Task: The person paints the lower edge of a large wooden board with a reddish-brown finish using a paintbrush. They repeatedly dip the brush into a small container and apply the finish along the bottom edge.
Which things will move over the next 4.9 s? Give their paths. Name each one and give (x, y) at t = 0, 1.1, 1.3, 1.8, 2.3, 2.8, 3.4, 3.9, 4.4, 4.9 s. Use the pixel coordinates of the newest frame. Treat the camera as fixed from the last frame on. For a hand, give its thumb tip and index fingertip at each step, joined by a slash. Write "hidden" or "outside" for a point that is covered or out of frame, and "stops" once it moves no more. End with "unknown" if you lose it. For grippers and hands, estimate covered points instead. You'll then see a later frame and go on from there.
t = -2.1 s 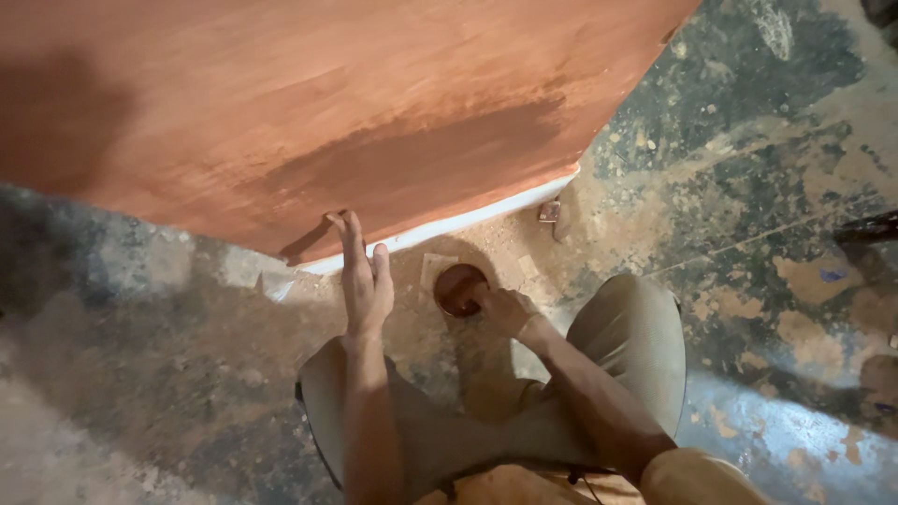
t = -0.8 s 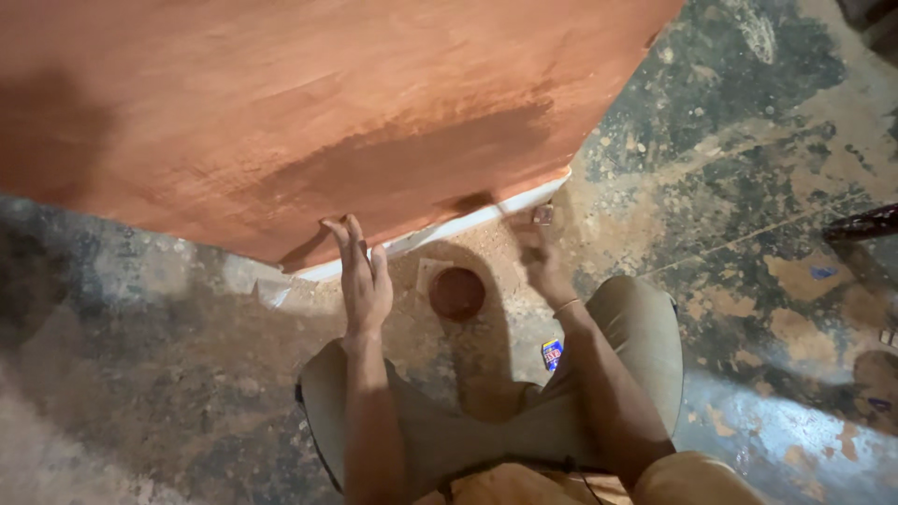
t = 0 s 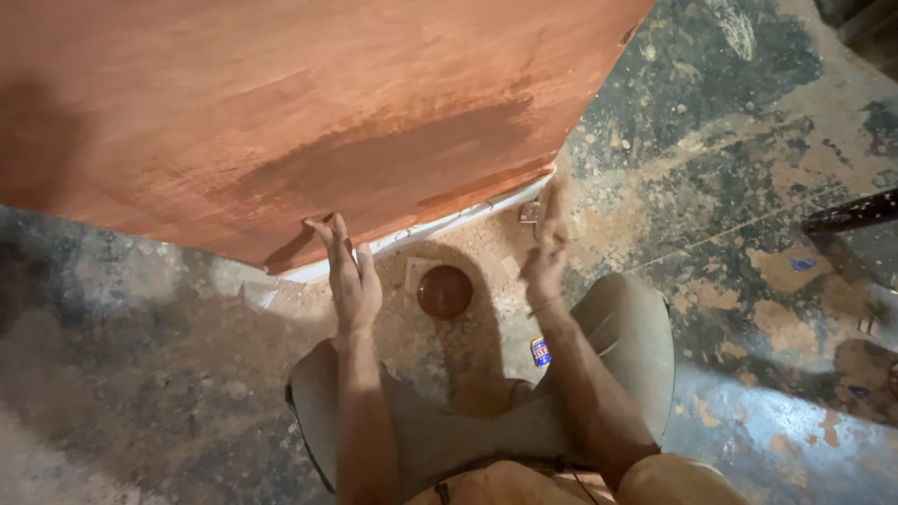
wooden-handled paintbrush: (551, 210) (459, 245) (597, 185) (519, 216) (426, 253) (463, 302) (496, 283) (520, 237) (434, 276) (569, 204)
small round container of reddish-brown finish: (445, 292) (445, 292) (445, 292) (445, 292) (445, 292) (432, 300) (451, 300) (471, 358) (469, 367) (469, 367)
left hand: (362, 243)/(334, 212) (362, 240)/(329, 210) (365, 240)/(333, 209) (368, 241)/(334, 209) (385, 252)/(357, 220) (401, 310)/(393, 311) (430, 309)/(426, 290) (447, 362)/(442, 363) (423, 345)/(411, 337) (295, 281)/(258, 273)
right hand: (537, 240)/(542, 230) (477, 267)/(481, 246) (571, 217)/(580, 207) (529, 239)/(540, 220) (468, 282)/(465, 254) (500, 319)/(473, 300) (540, 310)/(525, 292) (535, 263)/(531, 243) (465, 291)/(457, 270) (559, 234)/(565, 226)

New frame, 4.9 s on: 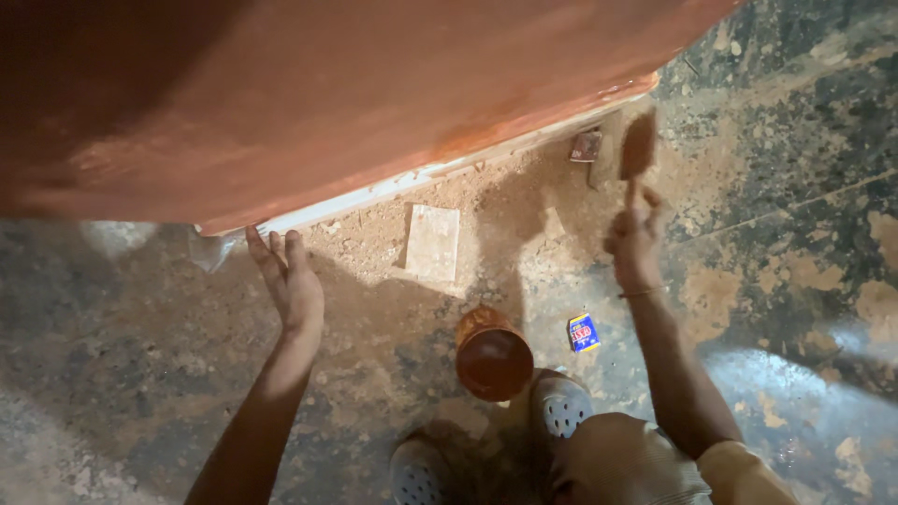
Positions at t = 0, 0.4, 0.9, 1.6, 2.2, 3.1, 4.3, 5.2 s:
wooden-handled paintbrush: (636, 168) (490, 222) (560, 182) (583, 178) (682, 177) (464, 232) (561, 200) (528, 343)
left hand: (291, 237)/(246, 222) (222, 241)/(187, 228) (214, 227)/(189, 206) (224, 216)/(205, 194) (225, 216)/(222, 204) (206, 211)/(219, 227) (240, 218)/(238, 217) (366, 252)/(369, 252)
right hand: (617, 205)/(625, 196) (514, 240)/(510, 218) (560, 218)/(559, 214) (579, 220)/(589, 195) (655, 214)/(660, 205) (475, 279)/(466, 267) (574, 261)/(578, 229) (595, 357)/(559, 342)

